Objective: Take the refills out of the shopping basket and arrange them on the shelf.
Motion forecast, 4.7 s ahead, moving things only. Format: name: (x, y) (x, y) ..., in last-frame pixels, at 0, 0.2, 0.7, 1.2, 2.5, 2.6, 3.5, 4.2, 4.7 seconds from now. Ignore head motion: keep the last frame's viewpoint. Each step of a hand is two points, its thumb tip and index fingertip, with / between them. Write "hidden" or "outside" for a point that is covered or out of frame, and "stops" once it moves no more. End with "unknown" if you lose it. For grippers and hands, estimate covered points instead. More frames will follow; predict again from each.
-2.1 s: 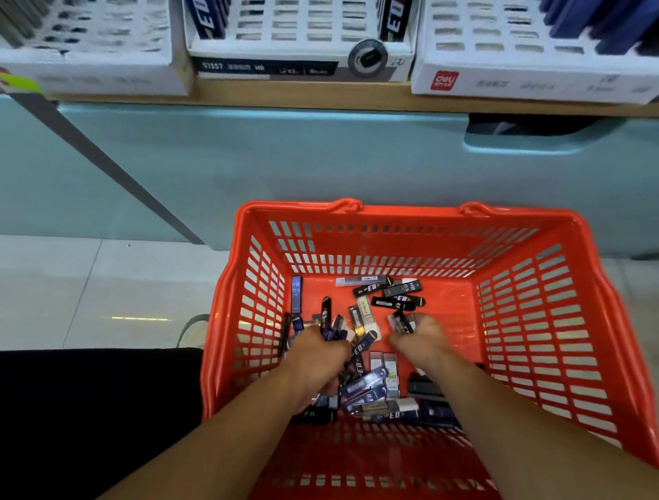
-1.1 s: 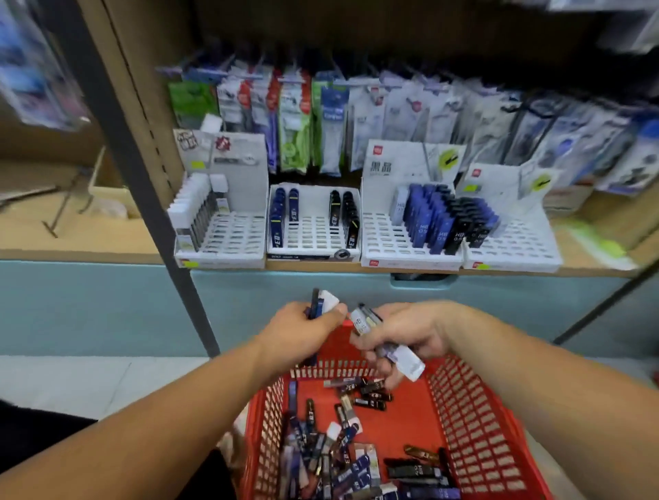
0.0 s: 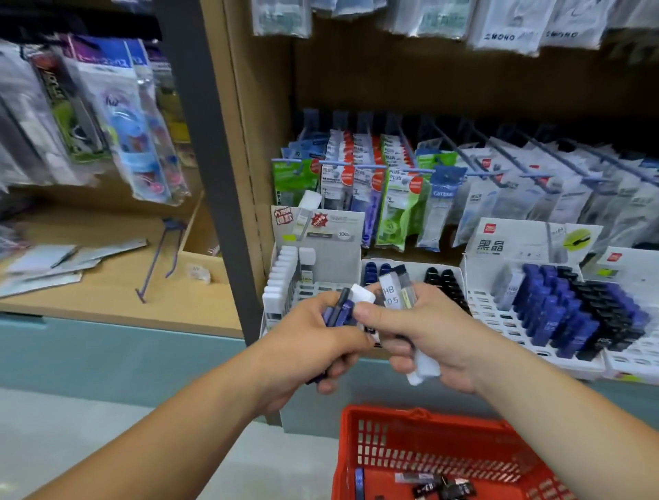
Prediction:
white-capped lead refill case: (360, 299) (339, 302) (329, 295) (306, 259) (304, 254) stops
white-capped lead refill case: (408, 298) hidden hidden hidden (319, 282) (314, 286) (312, 259) (303, 268) (303, 265)
white-capped lead refill case: (423, 361) (405, 354) (390, 346) hidden (340, 301) (351, 302) hidden hidden (329, 285)
black 2B lead refill case: (403, 278) (394, 278) (394, 273) (340, 236) hidden hidden (346, 238) (318, 252) (334, 230)
navy 2B lead refill case: (344, 313) (304, 315) (273, 317) (280, 326) (287, 301) (277, 294) (280, 292) (276, 304) (288, 293)
dark grey HB lead refill case: (339, 307) (297, 309) (268, 312) (274, 321) (282, 296) (274, 290) (275, 287) (271, 300) (282, 290)
translucent HB lead refill case: (391, 292) (379, 283) (378, 276) (332, 242) (352, 251) (361, 252) (338, 247) (314, 260) hidden
violet-blue lead refill case: (329, 315) (290, 317) (259, 322) (262, 329) (274, 307) (264, 302) (263, 297) (259, 310) (271, 302)
left hand: (370, 341)/(367, 322) (342, 330)/(335, 333) (306, 316)/(307, 313) (297, 328)/(291, 341) (311, 310)/(312, 312) (299, 301)/(301, 306) (295, 310)/(293, 311) (286, 326)/(286, 327) (315, 297)/(316, 302)
right hand: (353, 312)/(362, 312) (343, 301)/(358, 310) (342, 288)/(352, 286) (308, 251)/(319, 238) (319, 245)/(306, 248) (334, 244)/(322, 251) (317, 253)/(319, 237) (298, 270)/(299, 247) (306, 233)/(294, 253)

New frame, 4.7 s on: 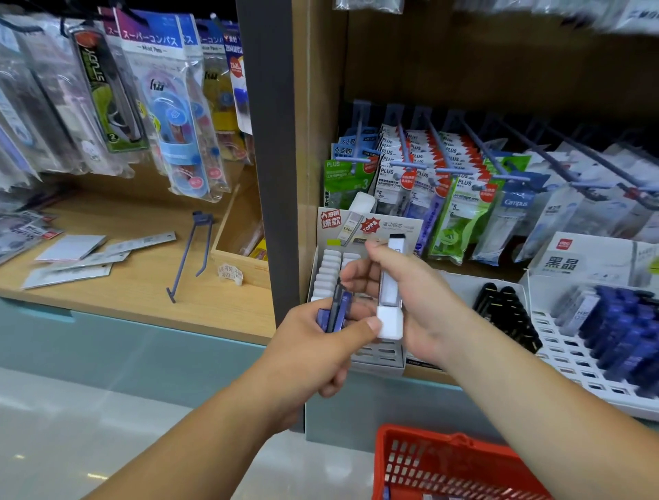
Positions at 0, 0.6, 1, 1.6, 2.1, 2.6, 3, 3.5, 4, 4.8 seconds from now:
white-capped lead refill case: (389, 304) (369, 313) (366, 288) (350, 290) stops
black 2B lead refill case: (396, 240) (417, 260) (380, 287) (378, 273) (378, 273) (396, 258) (507, 350) (532, 339) (557, 311) (553, 320)
navy 2B lead refill case: (343, 310) (327, 283) (325, 277) (325, 316) (326, 317) (330, 315) (388, 309) (440, 294) (432, 294) (460, 305)
dark grey HB lead refill case: (336, 306) (318, 280) (314, 274) (318, 312) (319, 312) (323, 312) (381, 305) (430, 292) (422, 292) (453, 300)
translucent HB lead refill case: hidden hidden hidden hidden hidden (388, 262) (471, 338) (491, 350) (457, 341) (461, 355)
violet-blue lead refill case: (323, 319) (306, 293) (303, 287) (305, 320) (307, 321) (310, 322) (367, 314) (418, 300) (411, 301) (441, 310)
left hand: (375, 317)/(373, 322) (343, 289)/(346, 299) (349, 282)/(351, 288) (342, 336)/(342, 339) (343, 334)/(341, 338) (346, 335)/(344, 341) (411, 320)/(400, 333) (465, 314)/(460, 320) (453, 308)/(446, 321) (499, 313)/(478, 329)
right hand: (364, 242)/(348, 263) (391, 267)/(387, 265) (374, 296)/(361, 285) (357, 279)/(359, 271) (368, 279)/(361, 263) (365, 256)/(369, 257) (453, 321)/(447, 328) (488, 328)/(463, 331) (520, 301)/(503, 296) (542, 308)/(521, 302)

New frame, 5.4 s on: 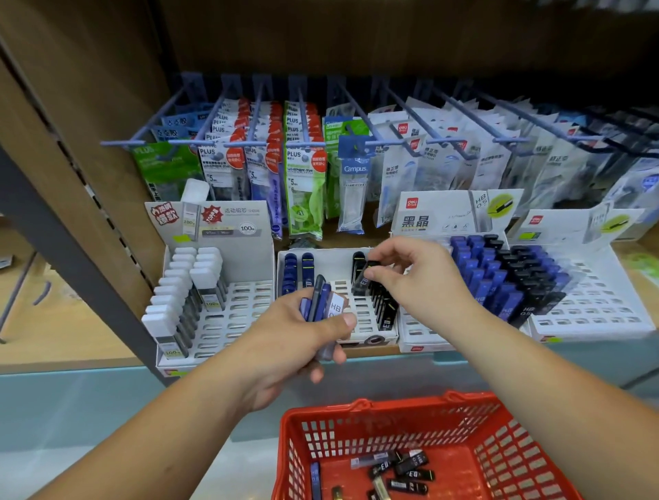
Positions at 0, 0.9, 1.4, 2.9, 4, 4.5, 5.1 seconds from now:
black 2B lead refill case: (364, 278) (359, 266) stops
navy 2B lead refill case: (323, 302) (325, 320) (339, 309) (364, 287) (306, 269) stops
dark grey HB lead refill case: (315, 297) (316, 309) (331, 298) (317, 293) (282, 302) (319, 289) (396, 307)
translucent HB lead refill case: (333, 320) (338, 324) (351, 322) (324, 312) (268, 315) (318, 306) (363, 281)
violet-blue lead refill case: (306, 307) (304, 318) (305, 321) (301, 318) (238, 337) (275, 316) (303, 313)
left hand: (357, 316)/(344, 314) (356, 333)/(347, 334) (357, 326)/(349, 331) (332, 328)/(324, 329) (275, 326)/(272, 341) (315, 319)/(322, 313) (313, 297)/(324, 303)
right hand: (367, 273)/(369, 264) (320, 303)/(319, 290) (346, 284)/(347, 281) (368, 273)/(363, 267) (309, 277)/(301, 262) (332, 282)/(330, 276) (375, 262)/(365, 256)

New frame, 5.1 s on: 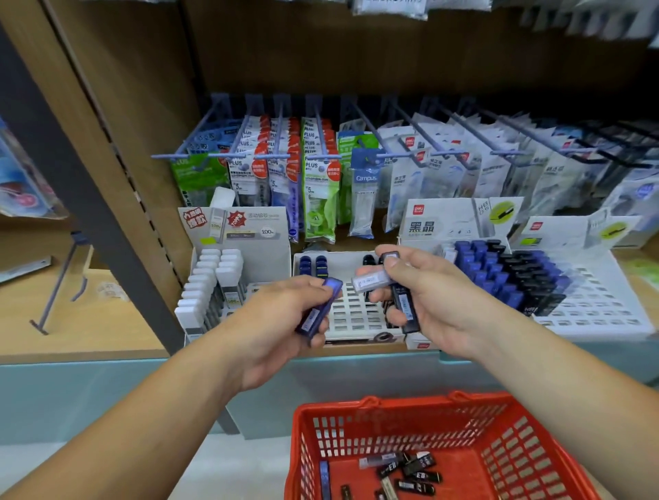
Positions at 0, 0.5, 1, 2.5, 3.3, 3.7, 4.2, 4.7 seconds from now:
dark grey HB lead refill case: (404, 304) (418, 323) (440, 303) (429, 255) stops
translucent HB lead refill case: (374, 280) (386, 290) (408, 286) (407, 246) (418, 253) (409, 250) (436, 250) (499, 277)
violet-blue lead refill case: (319, 307) (351, 307) (382, 298) (389, 256) (389, 263) (383, 262) (404, 260) (450, 280)
left hand: (328, 293)/(338, 298) (377, 308)/(367, 315) (403, 314)/(412, 311) (404, 261)/(410, 259) (413, 263)/(407, 265) (408, 259)/(401, 266) (434, 252)/(426, 261) (471, 279)/(471, 296)
right hand: (384, 262)/(375, 257) (379, 272)/(378, 274) (432, 272)/(405, 267) (435, 244)/(434, 235) (432, 238)/(425, 234) (433, 241)/(428, 234) (434, 233)/(432, 243) (511, 248)/(506, 253)

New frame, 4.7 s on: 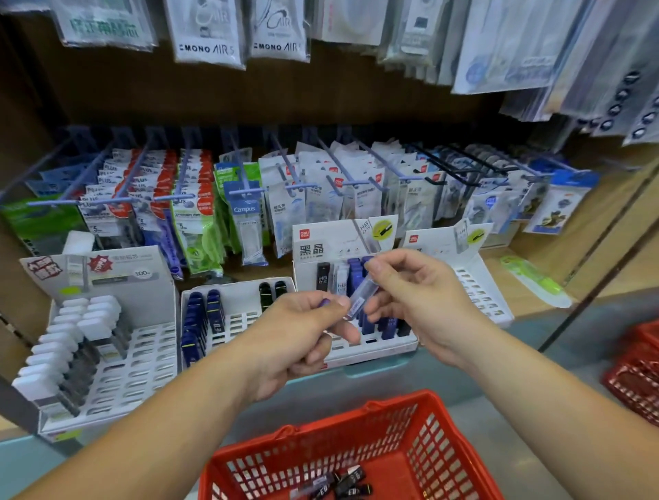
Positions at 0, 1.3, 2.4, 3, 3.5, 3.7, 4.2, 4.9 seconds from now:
translucent HB lead refill case: (361, 296) (495, 280) (466, 296) (458, 296) (460, 296) (460, 296) hidden hidden
violet-blue lead refill case: (324, 303) (430, 275) (446, 290) (446, 302) (446, 297) (446, 297) hidden hidden
left hand: (344, 300)/(346, 315) (433, 269)/(435, 267) (442, 286)/(448, 276) (448, 291)/(449, 291) (437, 301)/(440, 297) (387, 404)/(394, 404) outside outside
right hand: (370, 268)/(369, 272) (497, 282)/(509, 273) (474, 297)/(471, 291) (459, 286)/(459, 282) (457, 331)/(470, 333) (419, 451)/(431, 446) outside outside

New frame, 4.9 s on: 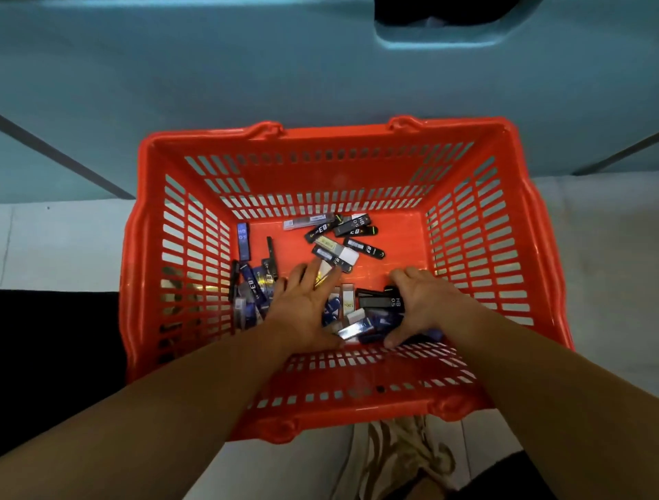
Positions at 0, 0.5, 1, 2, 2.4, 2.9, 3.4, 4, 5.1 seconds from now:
bunch of blue and white refill cases: hidden hidden hidden (310, 262) (302, 264) (296, 271) (294, 270) (234, 172) hidden
bunch of black and blue refill cases: (379, 301) (382, 273) (388, 263) (387, 246) (388, 253) (399, 264) (368, 260) (420, 109) hidden
left hand: (344, 337)/(338, 262) (318, 299)/(274, 241) (343, 318)/(309, 243) (324, 278)/(298, 257) (307, 282)/(297, 272) (318, 296)/(304, 282) (319, 282)/(314, 269) (323, 197)/(296, 168) unknown
right hand: (386, 346)/(389, 280) (369, 293)/(397, 273) (371, 278)/(402, 263) (366, 261)/(377, 259) (376, 270)/(383, 258) (380, 273)/(381, 267) (334, 244)/(341, 267) (305, 34)/(333, 115) unknown

